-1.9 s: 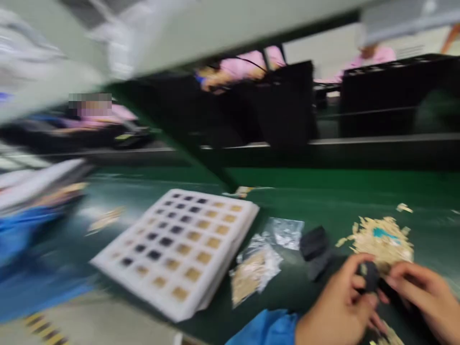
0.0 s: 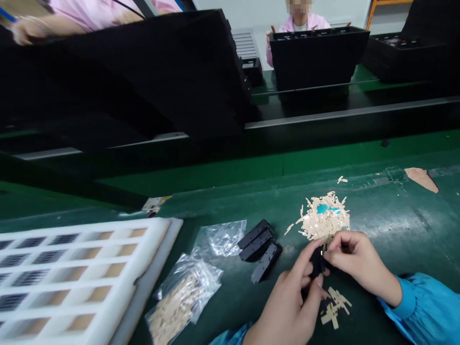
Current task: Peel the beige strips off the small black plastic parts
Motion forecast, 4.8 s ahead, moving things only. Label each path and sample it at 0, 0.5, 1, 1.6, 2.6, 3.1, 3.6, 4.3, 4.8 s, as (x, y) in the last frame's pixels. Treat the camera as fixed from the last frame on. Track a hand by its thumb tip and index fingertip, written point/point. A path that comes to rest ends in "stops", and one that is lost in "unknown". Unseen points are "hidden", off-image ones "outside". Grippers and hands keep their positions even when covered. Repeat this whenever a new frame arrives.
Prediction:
small black plastic part: (317, 262) (318, 261) (319, 262) (314, 259) (313, 250) (315, 250) (316, 251) (309, 254) (308, 254)
right hand: (325, 257)/(331, 260) (323, 257)/(331, 261) (323, 260)/(333, 264) (323, 265)/(329, 276) (324, 260)/(328, 259) unknown

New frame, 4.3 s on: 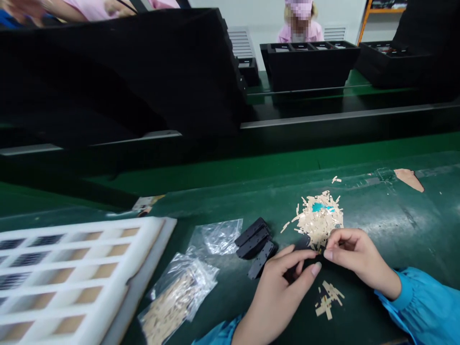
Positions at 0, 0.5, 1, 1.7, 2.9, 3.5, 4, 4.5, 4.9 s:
small black plastic part: (305, 249) (303, 248) (305, 251) (305, 249) (325, 251) (325, 249) (311, 250) (312, 254) (312, 255)
left hand: (317, 265)/(318, 259) (322, 271)/(318, 270) (323, 276)/(321, 277) (327, 278)/(315, 270) (310, 269)/(326, 238) (315, 272)/(327, 238) (309, 258)/(306, 228) (318, 266)/(312, 236) (316, 272)/(314, 237)
right hand: (322, 256)/(327, 257) (323, 254)/(327, 256) (330, 270)/(337, 271) (328, 272)/(329, 274) (327, 248)/(332, 256) (327, 244)/(330, 254) (326, 244)/(330, 250) (320, 248)/(325, 254) (318, 249)/(323, 256)

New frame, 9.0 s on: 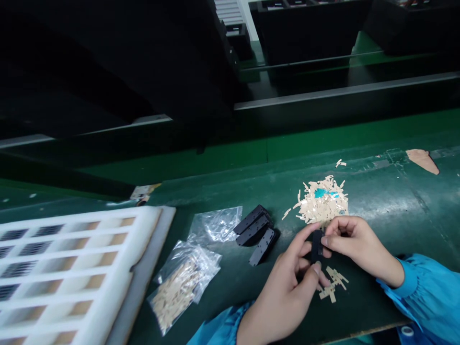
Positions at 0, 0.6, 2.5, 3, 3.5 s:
small black plastic part: (316, 245) (317, 246) (338, 251) (320, 257) (319, 258)
left hand: (318, 264)/(316, 225) (317, 264)/(315, 225) (361, 270)/(334, 243) (322, 263)/(320, 277) (319, 261)/(315, 276)
right hand: (318, 243)/(328, 244) (319, 241)/(328, 246) (350, 267)/(339, 254) (325, 260)/(330, 258) (332, 253)/(336, 243)

